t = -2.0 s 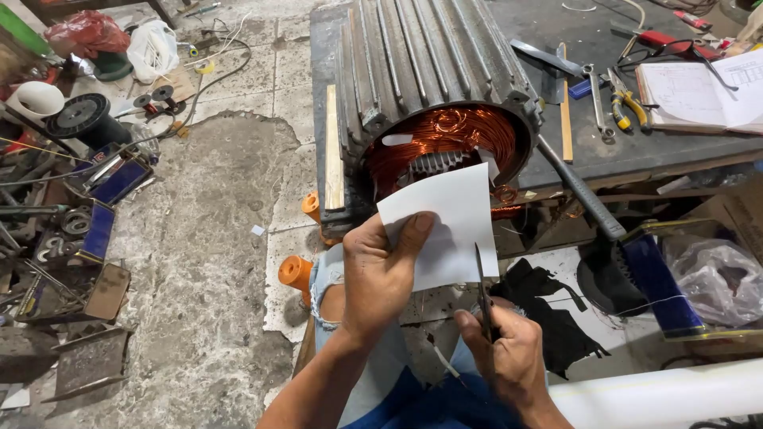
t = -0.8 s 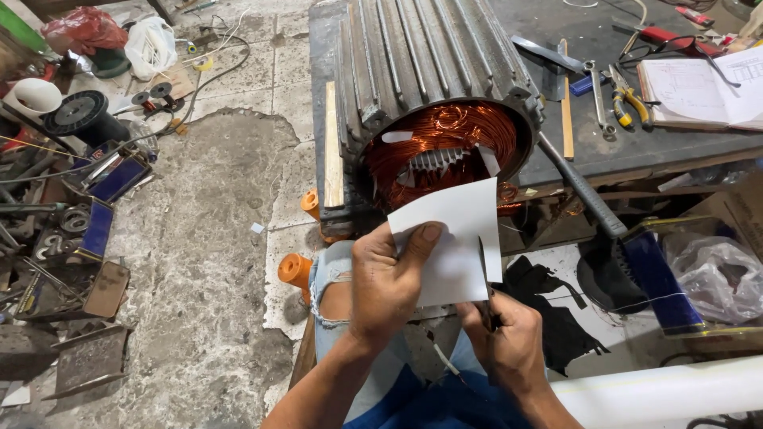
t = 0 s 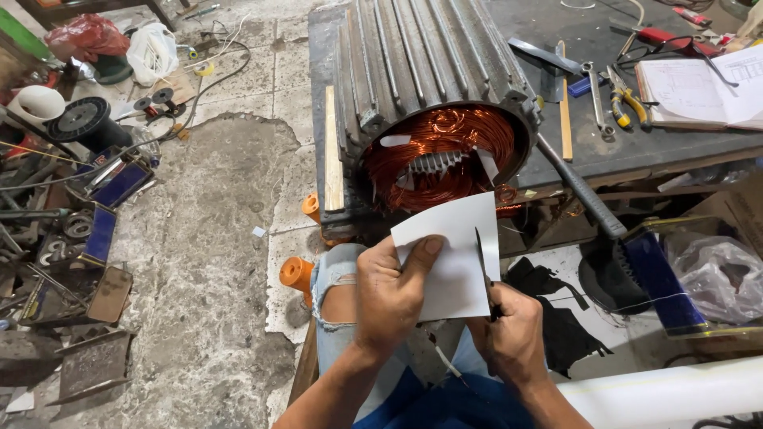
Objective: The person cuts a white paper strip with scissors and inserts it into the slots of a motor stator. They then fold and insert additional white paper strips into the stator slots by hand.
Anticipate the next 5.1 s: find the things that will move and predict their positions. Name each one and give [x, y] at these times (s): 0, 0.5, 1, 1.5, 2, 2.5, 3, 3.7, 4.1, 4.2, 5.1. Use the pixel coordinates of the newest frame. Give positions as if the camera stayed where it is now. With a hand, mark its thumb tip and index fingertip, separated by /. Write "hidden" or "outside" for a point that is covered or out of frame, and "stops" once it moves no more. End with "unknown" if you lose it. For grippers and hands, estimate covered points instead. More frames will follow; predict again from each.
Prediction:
white paper sheet: [454, 257] [452, 262] [452, 267] [447, 268] [433, 261] [453, 247] [436, 202] [442, 210] stops
large metal scissors: [488, 286] [485, 281] [485, 275] [479, 265] [492, 262] [535, 276] [480, 298] [474, 291] stops
left hand: [437, 242]/[446, 238] [438, 248]/[444, 231] [440, 251]/[446, 235] [437, 251]/[445, 252] [422, 243]/[425, 231] [459, 265]/[461, 252] [435, 215]/[439, 201] [437, 217]/[440, 194] stops
right hand: [461, 298]/[482, 324] [467, 298]/[478, 322] [470, 293]/[467, 309] [462, 279]/[452, 286] [461, 268]/[474, 310] [485, 288]/[480, 312] [453, 307]/[462, 330] [448, 302]/[465, 331] [447, 303]/[461, 331] [447, 304]/[463, 331] [449, 303]/[480, 337]

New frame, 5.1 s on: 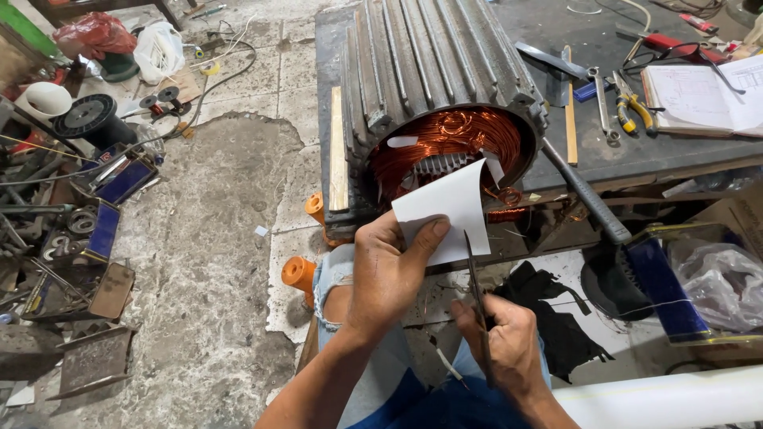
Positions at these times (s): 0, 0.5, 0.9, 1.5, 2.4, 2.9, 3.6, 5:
white paper sheet: [446, 210] [443, 217] [456, 226] [454, 235] [463, 260] [462, 266] [457, 273] [454, 207]
large metal scissors: [477, 294] [474, 299] [481, 295] [483, 294] [489, 289] [489, 283] [479, 266] [483, 302]
left hand: [445, 223]/[446, 202] [433, 216]/[436, 206] [447, 224]/[455, 215] [439, 214]/[450, 216] [452, 236]/[460, 234] [455, 240]/[463, 240] [448, 244]/[452, 255] [460, 233]/[458, 220]
right hand: [453, 306]/[483, 340] [450, 308]/[478, 342] [457, 304]/[473, 334] [458, 303]/[484, 339] [468, 303]/[473, 323] [469, 307]/[469, 316] [456, 287]/[445, 287] [458, 316]/[466, 335]

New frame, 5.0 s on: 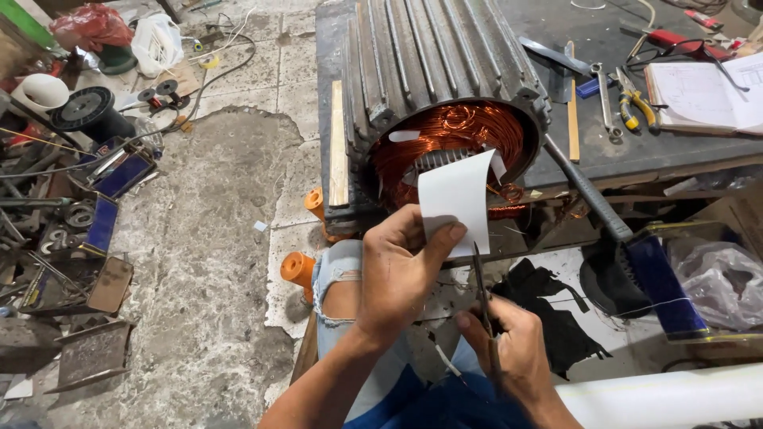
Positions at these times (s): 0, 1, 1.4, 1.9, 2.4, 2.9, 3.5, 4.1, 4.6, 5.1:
white paper sheet: [455, 203] [469, 199] [469, 200] [468, 200] [460, 200] [470, 212] [468, 216] [475, 233] [470, 232] [468, 232]
large metal scissors: [483, 299] [485, 286] [485, 286] [484, 287] [482, 292] [484, 288] stops
left hand: [461, 229]/[459, 216] [472, 221]/[470, 211] [472, 223]/[469, 210] [471, 223]/[466, 213] [455, 209]/[459, 210] [463, 219]/[467, 216] [458, 209]/[464, 204] [468, 224]/[472, 226] [462, 222]/[466, 227] [461, 219]/[464, 221]
right hand: [458, 312]/[466, 331] [457, 300]/[483, 332] [456, 302]/[475, 330] [458, 301]/[488, 333] [457, 305]/[492, 339] [457, 300]/[491, 336] [459, 300]/[497, 337] [461, 296]/[497, 330] [458, 291]/[492, 329] [466, 303]/[493, 334]

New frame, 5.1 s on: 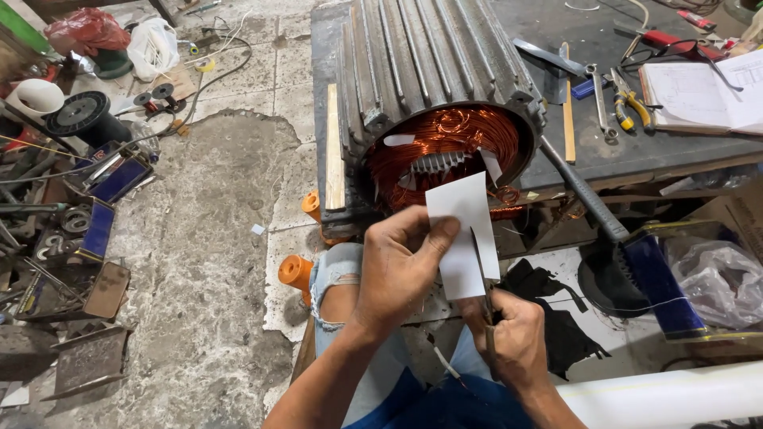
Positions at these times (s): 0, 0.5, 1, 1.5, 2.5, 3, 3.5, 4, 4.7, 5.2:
white paper sheet: [465, 235] [466, 242] [469, 253] [467, 269] [454, 252] [441, 247] [469, 229] [477, 207] [470, 204] [471, 203]
large metal scissors: [484, 287] [485, 284] [488, 280] [485, 272] [474, 253] [497, 261] [530, 284] [489, 291] [482, 288] [482, 287]
left hand: [457, 222]/[461, 224] [457, 219]/[463, 219] [465, 229]/[470, 226] [463, 240]/[468, 239] [450, 224]/[453, 233] [434, 220]/[435, 232] [468, 246]/[474, 248] [472, 227]/[476, 221] [465, 227]/[469, 210] [467, 226]/[469, 210]
right hand: [464, 306]/[491, 336] [465, 308]/[484, 332] [466, 297]/[468, 309] [463, 291]/[460, 297] [448, 283]/[472, 306] [470, 265]/[469, 312] [497, 292]/[480, 294] [463, 305]/[475, 334] [457, 304]/[472, 333] [455, 302]/[477, 336]

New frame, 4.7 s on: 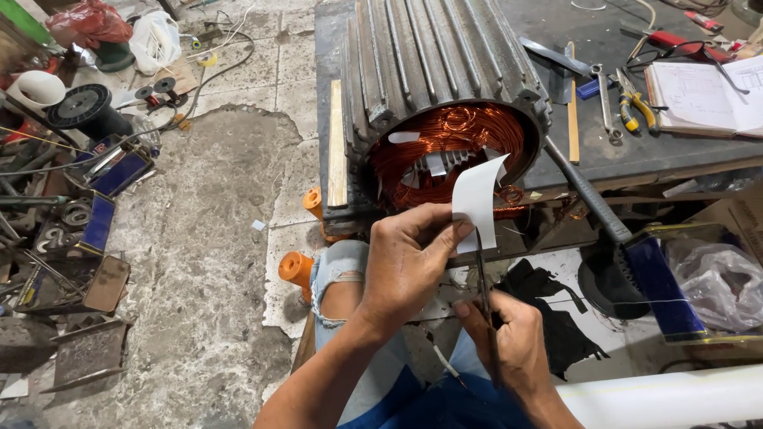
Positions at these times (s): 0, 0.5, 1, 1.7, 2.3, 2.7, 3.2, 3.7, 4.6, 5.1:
white paper sheet: [475, 203] [475, 201] [473, 200] [475, 211] [485, 228] [475, 229] [479, 247] [475, 254] [473, 272] [468, 261]
large metal scissors: [484, 287] [484, 286] [484, 283] [485, 284] [492, 281] [485, 285] [489, 282] [488, 283] [483, 267] [476, 254]
left hand: [469, 225]/[473, 209] [471, 225]/[473, 209] [471, 224]/[473, 208] [466, 218]/[465, 203] [477, 234]/[478, 223] [465, 218]/[462, 203] [473, 230]/[472, 216] [465, 220]/[464, 209] [463, 232]/[464, 226] [458, 223]/[457, 219]
right hand: [458, 303]/[473, 332] [457, 301]/[478, 335] [459, 300]/[491, 336] [459, 300]/[494, 337] [463, 291]/[492, 327] [459, 298]/[491, 338] [462, 292]/[491, 330] [461, 295]/[489, 334] [452, 279]/[449, 270] [448, 270]/[445, 261]

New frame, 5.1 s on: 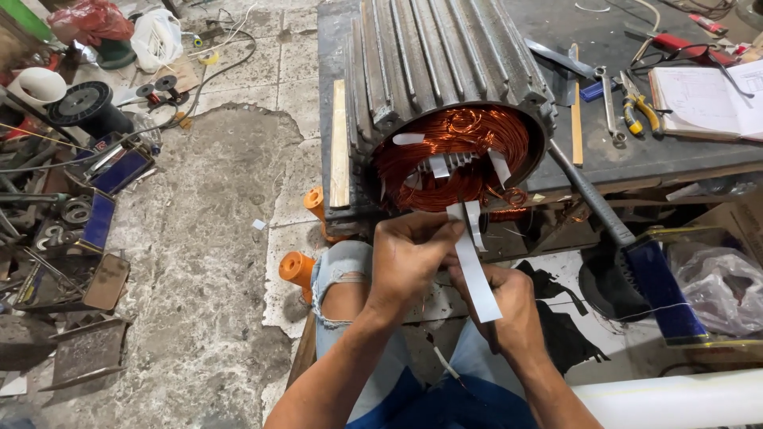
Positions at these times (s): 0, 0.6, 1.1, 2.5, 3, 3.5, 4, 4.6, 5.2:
white paper sheet: [472, 263] [460, 250] [485, 247] [482, 207] [489, 208] [521, 256] [467, 214] [481, 223] [478, 222]
large metal scissors: [479, 256] [517, 266] [541, 272] [526, 298] [526, 303] [588, 291] [502, 310] [495, 310] [496, 307]
left hand: [462, 224]/[462, 221] [448, 219]/[447, 212] [491, 263]/[488, 273] [487, 247]/[492, 231] [493, 247]/[496, 228] [513, 298]/[542, 274] [470, 235]/[474, 214] [479, 244]/[482, 219] [480, 244]/[480, 219]
right hand: [452, 272]/[448, 263] [489, 271]/[481, 320] [495, 284]/[492, 318] [496, 307]/[484, 322] [494, 317]/[487, 327] [539, 312]/[534, 356] [471, 322]/[469, 329] [467, 319]/[478, 345] [469, 314]/[489, 348]

